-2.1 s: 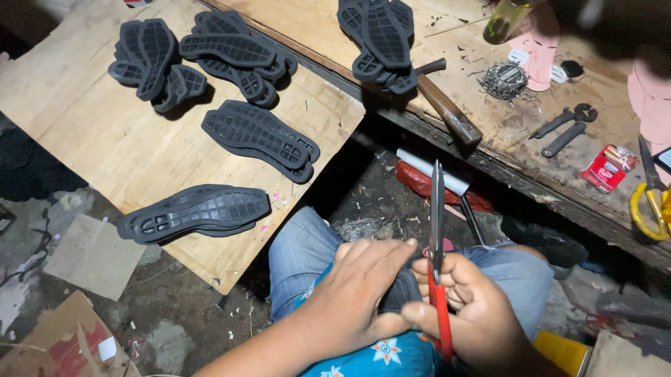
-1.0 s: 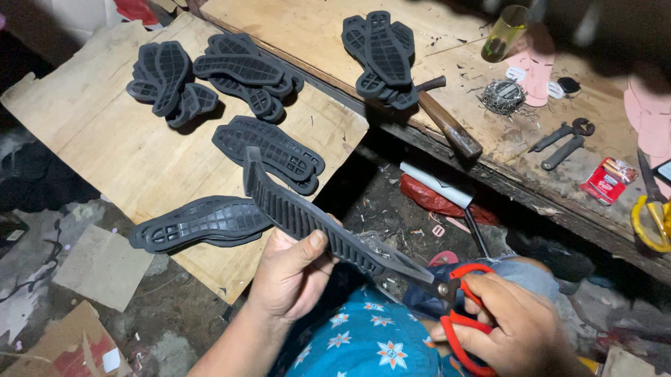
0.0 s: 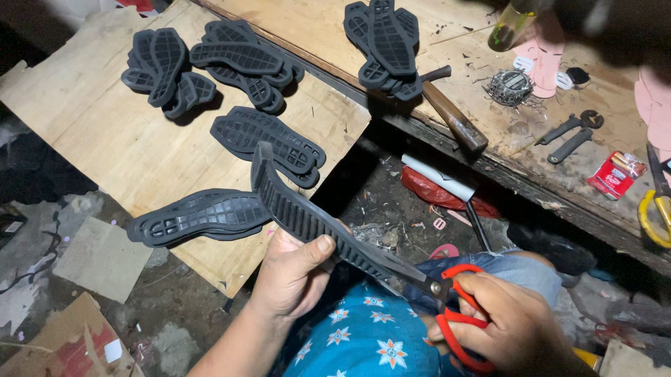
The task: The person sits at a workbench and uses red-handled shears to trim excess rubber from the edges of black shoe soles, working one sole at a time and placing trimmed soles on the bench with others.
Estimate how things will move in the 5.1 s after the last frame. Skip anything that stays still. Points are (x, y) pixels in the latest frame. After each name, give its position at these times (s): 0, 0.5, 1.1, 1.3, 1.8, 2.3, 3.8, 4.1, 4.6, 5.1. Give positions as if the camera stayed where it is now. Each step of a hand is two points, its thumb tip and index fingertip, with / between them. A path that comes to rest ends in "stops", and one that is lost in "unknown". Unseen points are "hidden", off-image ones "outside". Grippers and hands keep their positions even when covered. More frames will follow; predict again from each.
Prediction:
red-handled shears: (435, 289) (444, 290) (433, 280) (430, 285) (415, 298) (409, 299) (417, 301) (423, 275) (426, 271) (426, 268)
black rubber shoe sole: (311, 221) (338, 233) (333, 228) (331, 228) (331, 226) (328, 219) (350, 238) (332, 216) (355, 233) (333, 242)
left hand: (328, 241)/(330, 223) (363, 261)/(366, 234) (335, 227)/(338, 217) (338, 228)/(343, 221) (334, 223)/(336, 209) (327, 220)/(324, 206) (354, 236)/(362, 225) (339, 221)/(347, 203) (355, 237)/(365, 222) (313, 231)/(303, 163)
right hand: (446, 325)/(466, 305) (433, 332)/(435, 284) (412, 321)/(417, 274) (415, 322)/(417, 276) (432, 346)/(403, 304) (416, 354)/(402, 310) (423, 324)/(410, 305) (420, 304)/(412, 294) (425, 297)/(414, 288) (424, 294)/(414, 286)

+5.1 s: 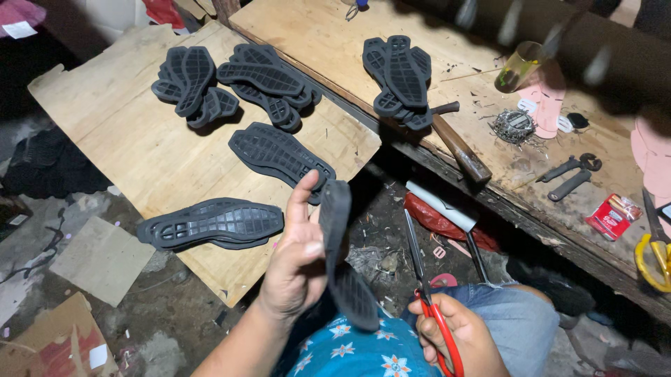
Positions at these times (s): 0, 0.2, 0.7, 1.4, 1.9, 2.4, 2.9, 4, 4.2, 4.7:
red-handled shears: (425, 294) (425, 294) (432, 306) (425, 292) (425, 297) (429, 296) (434, 295) (443, 296) stops
black rubber shoe sole: (339, 257) (316, 260) (336, 277) (364, 283) (366, 284) (367, 291) (366, 294) (349, 308) (346, 309) (342, 312)
left hand: (321, 244)/(316, 180) (272, 245)/(342, 190) (298, 228)/(356, 209) (327, 273)/(367, 232) (326, 277)/(368, 237) (325, 279)/(373, 242) (326, 272)/(379, 250) (323, 261)/(376, 269) (322, 261)/(373, 270) (325, 259)/(377, 278)
right hand: (421, 320)/(412, 312) (420, 321)/(411, 312) (414, 331)/(424, 290) (413, 333)/(437, 292) (414, 341)/(439, 299) (414, 336)/(446, 302) (422, 336)/(448, 296) (442, 338)/(472, 311) (443, 335)/(471, 294) (446, 342)/(471, 303)

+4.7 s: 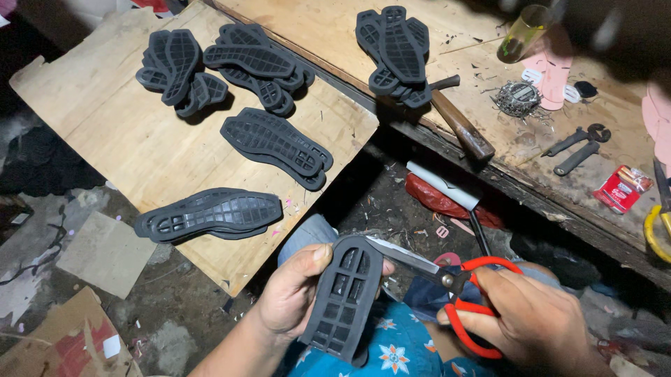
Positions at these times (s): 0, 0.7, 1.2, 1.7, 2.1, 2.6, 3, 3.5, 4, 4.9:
red-handled shears: (448, 280) (451, 280) (452, 280) (453, 283) (453, 284) (470, 275) (441, 291) (433, 290) (444, 278) (448, 273)
black rubber shoe sole: (344, 299) (346, 304) (345, 307) (346, 307) (345, 310) (355, 272) (356, 216) (343, 210) (292, 190) (259, 140)
left hand: (324, 247)/(378, 264) (329, 248)/(381, 269) (332, 247)/(380, 269) (333, 249)/(379, 273) (337, 254)/(380, 279) (352, 278)/(361, 225) (368, 265)/(357, 209) (357, 249)/(332, 200) (320, 194)/(289, 177) (280, 210)/(270, 177)
right hand: (450, 322)/(475, 283) (455, 320)/(480, 277) (457, 321)/(482, 279) (460, 325)/(482, 282) (467, 324)/(484, 281) (457, 317)/(477, 284) (433, 323)/(435, 294) (429, 324)/(428, 294) (441, 312)/(436, 291) (441, 298)/(440, 286)

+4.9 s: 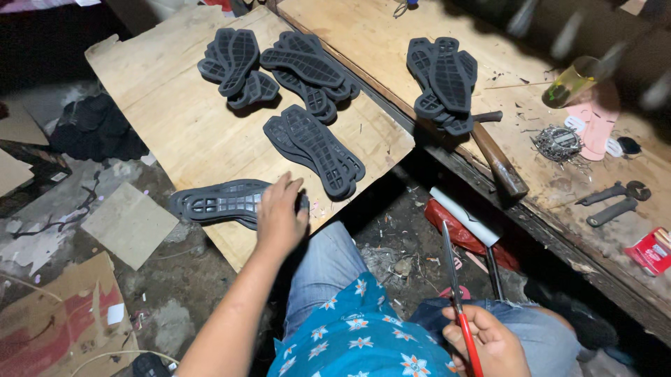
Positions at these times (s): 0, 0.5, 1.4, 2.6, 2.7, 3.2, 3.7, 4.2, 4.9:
red-handled shears: (457, 305) (466, 309) (433, 305) (427, 328) (428, 328) (431, 319) (413, 320) (420, 321) (422, 326)
black rubber shoe sole: (237, 202) (243, 204) (324, 206) (365, 218) (369, 219) (376, 219) (373, 234) (381, 238) (382, 243)
left hand: (303, 211)/(299, 178) (264, 228)/(250, 183) (340, 222)/(349, 206) (371, 240)/(379, 226) (374, 245)/(383, 231) (367, 242)/(385, 222) (358, 235)/(377, 236) (367, 240)/(383, 235) (371, 248)/(389, 248)
right hand: (446, 329)/(447, 317) (454, 334)/(455, 322) (443, 347)/(418, 306) (421, 359)/(416, 334) (423, 363)/(414, 331) (429, 357)/(418, 336) (414, 364)/(397, 328) (420, 359)/(406, 325) (418, 364)/(411, 332)

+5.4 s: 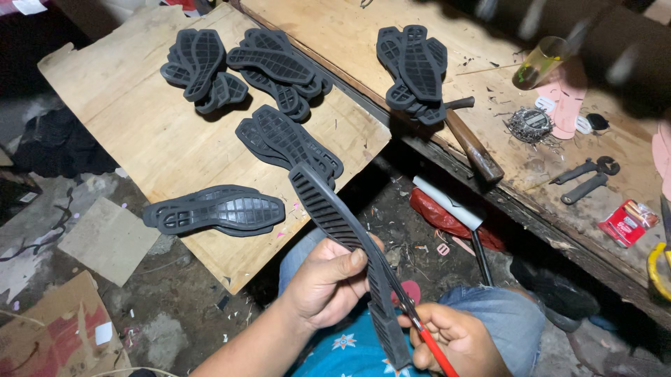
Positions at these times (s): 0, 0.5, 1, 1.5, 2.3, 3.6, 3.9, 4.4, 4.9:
red-handled shears: (412, 314) (413, 309) (423, 304) (413, 305) (415, 298) (417, 299) (419, 306) (423, 318) (427, 319)
left hand: (359, 253)/(374, 248) (364, 262)/(379, 258) (345, 255)/(362, 226) (345, 240)/(363, 219) (355, 241)/(370, 214) (340, 232)/(350, 214) (344, 237)/(353, 223) (344, 243)/(351, 230) (347, 247)/(353, 238)
right hand: (412, 355)/(404, 323) (415, 349)/(408, 319) (429, 349)/(408, 317) (413, 348)/(396, 314) (416, 331)/(403, 303) (417, 354)/(407, 313) (421, 357)/(410, 315) (422, 356)/(418, 328) (430, 360)/(423, 326)

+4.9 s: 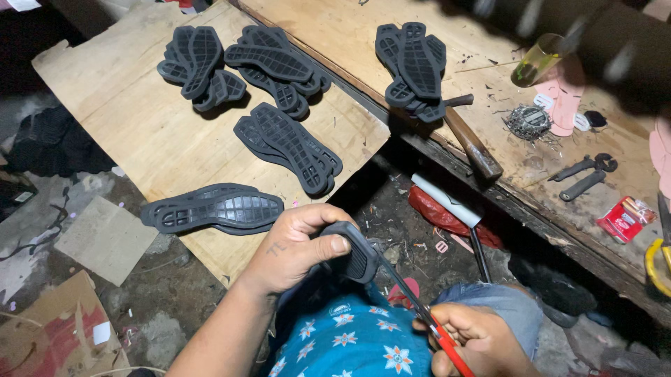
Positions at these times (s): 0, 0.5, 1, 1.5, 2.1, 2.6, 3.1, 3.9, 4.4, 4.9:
red-handled shears: (427, 316) (424, 316) (427, 319) (425, 316) (425, 315) (413, 308) (423, 290) (430, 278) stops
black rubber shoe sole: (354, 254) (354, 256) (352, 257) (357, 262) (363, 268) (367, 250) (355, 268) (359, 279) stops
left hand: (347, 244)/(353, 235) (345, 246)/(352, 236) (343, 251)/(349, 239) (351, 258)/(358, 249) (354, 264)/(361, 258) (353, 238)/(358, 209) (313, 233)/(371, 211) (315, 238)/(379, 225) (319, 236)/(380, 233) (324, 232)/(385, 225)
right hand: (430, 356)/(423, 323) (430, 360)/(418, 324) (429, 361)/(425, 323) (431, 368)/(420, 325) (435, 368)/(425, 330) (418, 356)/(406, 322) (408, 340)/(427, 290) (427, 313)/(459, 277) (430, 313)/(463, 277) (423, 313)/(462, 280)

